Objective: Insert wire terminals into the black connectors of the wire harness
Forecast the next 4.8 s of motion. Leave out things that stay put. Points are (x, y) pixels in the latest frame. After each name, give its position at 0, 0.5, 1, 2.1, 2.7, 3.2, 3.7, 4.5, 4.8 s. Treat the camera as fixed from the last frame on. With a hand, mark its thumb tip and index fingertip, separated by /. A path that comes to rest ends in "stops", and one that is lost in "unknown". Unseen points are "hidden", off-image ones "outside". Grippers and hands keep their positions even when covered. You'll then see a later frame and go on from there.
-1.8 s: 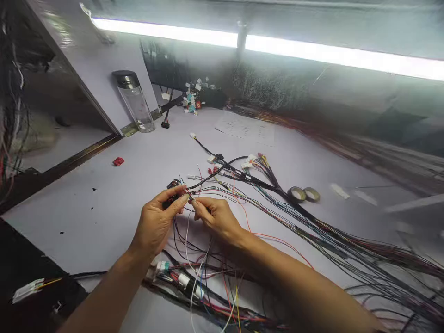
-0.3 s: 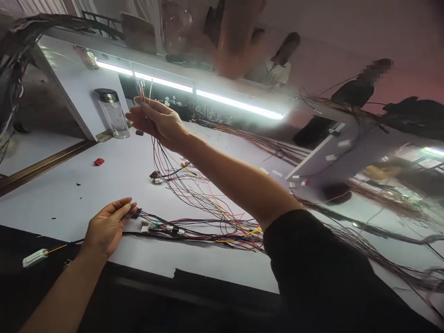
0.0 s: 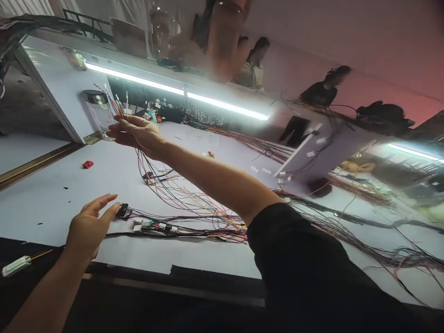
bunch of coloured wires with metal terminals: (126, 126) (138, 119) (161, 108) (212, 100) (208, 113) (180, 139) (193, 146) (219, 113) (164, 186)
right hand: (115, 119)/(108, 116) (129, 108)/(121, 101) (153, 92)/(146, 94) (212, 84)/(211, 80) (207, 96)/(204, 91) (163, 132)/(161, 137) (178, 140)/(179, 142) (209, 84)/(196, 100) (148, 180)/(150, 193)

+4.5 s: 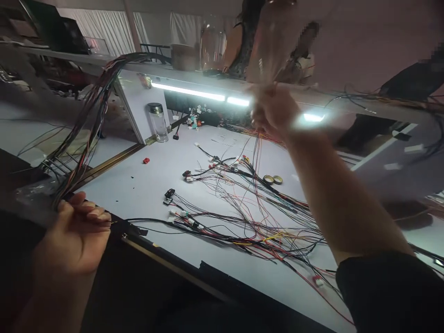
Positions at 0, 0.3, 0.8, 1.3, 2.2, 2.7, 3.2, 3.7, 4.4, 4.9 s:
bunch of coloured wires with metal terminals: (261, 116) (201, 184) (202, 198) (202, 207) (205, 207) (209, 206) (202, 206) (198, 212) stops
black multi-pin connector: (169, 193) (169, 193) (169, 193) (169, 193) (169, 193) (171, 191) (173, 199) (173, 206) (173, 207) (176, 210)
left hand: (76, 200)/(88, 198) (159, 212)/(164, 212) (197, 225)/(204, 226) (179, 196)/(180, 198) (166, 194)/(166, 189) (173, 196)/(175, 186) (168, 203)/(173, 192) (170, 210)/(174, 198) (168, 207)/(175, 201) (172, 212)/(178, 203)
right hand: (253, 86)/(238, 104) (188, 178)/(189, 190) (192, 183)/(184, 189) (184, 206)/(187, 222) (187, 205)/(187, 209) (192, 203)/(192, 208) (186, 206)/(185, 211) (182, 212)/(179, 214) (184, 210)/(182, 215) (183, 213)/(182, 219)

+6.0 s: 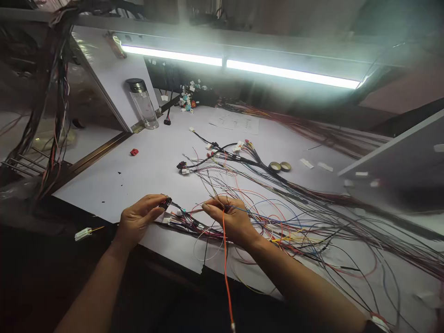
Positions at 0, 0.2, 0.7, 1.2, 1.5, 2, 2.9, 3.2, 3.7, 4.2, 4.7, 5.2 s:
bunch of coloured wires with metal terminals: (223, 209) (224, 199) (223, 204) (221, 203) (221, 203) (220, 203) (220, 204) (219, 204) (219, 201) (220, 203) (223, 201) (210, 211)
black multi-pin connector: (166, 203) (167, 194) (166, 195) (166, 195) (166, 195) (166, 195) (166, 195) (166, 195) (166, 195) (166, 195) (167, 191) (172, 206)
left hand: (162, 208)/(165, 198) (168, 200)/(170, 192) (184, 172)/(183, 156) (181, 171)/(181, 165) (184, 172)/(185, 165) (183, 173)/(185, 164) (182, 172)/(185, 164) (181, 172)/(186, 164) (179, 171)/(185, 164) (169, 175)/(174, 167) (171, 197)/(174, 186) (167, 206)/(175, 201)
right hand: (203, 206)/(203, 210) (206, 199)/(207, 204) (206, 201)/(205, 208) (206, 203)/(206, 210) (205, 204)/(204, 210) (205, 205)/(205, 210) (205, 205)/(204, 211) (205, 206)/(204, 211) (204, 202)/(204, 208) (204, 203)/(204, 207) (205, 201)/(205, 205) (196, 213)/(193, 215)

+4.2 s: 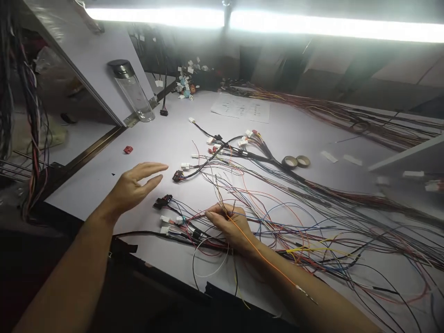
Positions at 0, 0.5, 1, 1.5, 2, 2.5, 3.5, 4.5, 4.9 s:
bunch of coloured wires with metal terminals: (225, 213) (228, 212) (212, 229) (208, 231) (208, 233) (211, 231) (217, 244) (208, 274) (212, 265)
black multi-pin connector: (164, 201) (163, 198) (167, 221) (177, 228) (181, 230) (182, 228) (185, 235) (192, 237) (192, 237)
left hand: (164, 180)/(170, 170) (168, 207)/(171, 192) (159, 226)/(170, 216) (168, 224)/(183, 223) (174, 229)/(186, 224) (173, 225)/(185, 222) (182, 243)/(185, 225) (187, 249)/(190, 230) (188, 247)/(191, 232)
right hand: (206, 214)/(206, 217) (206, 214)/(207, 217) (195, 233)/(191, 235) (191, 235)/(187, 235) (191, 237)/(189, 235) (194, 232)/(192, 234) (195, 247)/(194, 250) (203, 253)/(199, 254) (201, 255)/(199, 249)

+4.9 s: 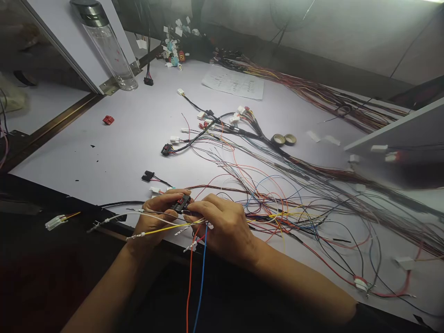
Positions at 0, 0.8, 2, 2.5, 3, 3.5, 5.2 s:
bunch of coloured wires with metal terminals: (201, 223) (200, 225) (194, 223) (204, 233) (234, 193) (189, 111) (193, 16)
black multi-pin connector: (181, 203) (185, 204) (185, 203) (188, 206) (178, 193) (105, 126) (110, 149)
left hand: (177, 211)/(180, 197) (182, 213)/(183, 198) (182, 210)/(183, 198) (181, 211)/(184, 199) (170, 196)/(172, 185) (104, 134)/(96, 121) (108, 148)/(101, 138)
right hand: (190, 214)/(188, 211) (196, 210)/(191, 216) (194, 210)/(188, 214) (201, 219)/(197, 223) (220, 187)/(215, 193) (169, 93)/(170, 116) outside/(152, 5)

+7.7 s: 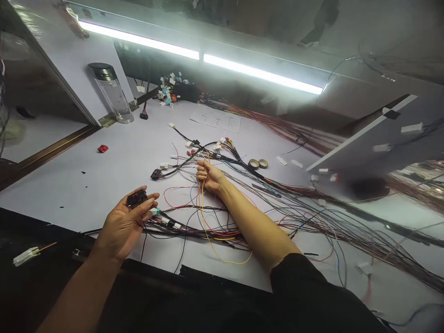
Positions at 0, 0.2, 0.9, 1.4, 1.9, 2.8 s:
bunch of coloured wires with metal terminals: (204, 174) (205, 177) (187, 163) (171, 171) (151, 181) (151, 186)
black multi-pin connector: (137, 198) (145, 197) (155, 187) (139, 180) (139, 183) (139, 185)
left hand: (155, 201)/(147, 188) (163, 201)/(155, 188) (175, 191)/(163, 177) (158, 179)/(152, 175) (160, 183)/(154, 177) (155, 182)/(150, 178)
right hand: (203, 159)/(199, 162) (205, 160)/(202, 163) (184, 144)/(178, 148) unknown

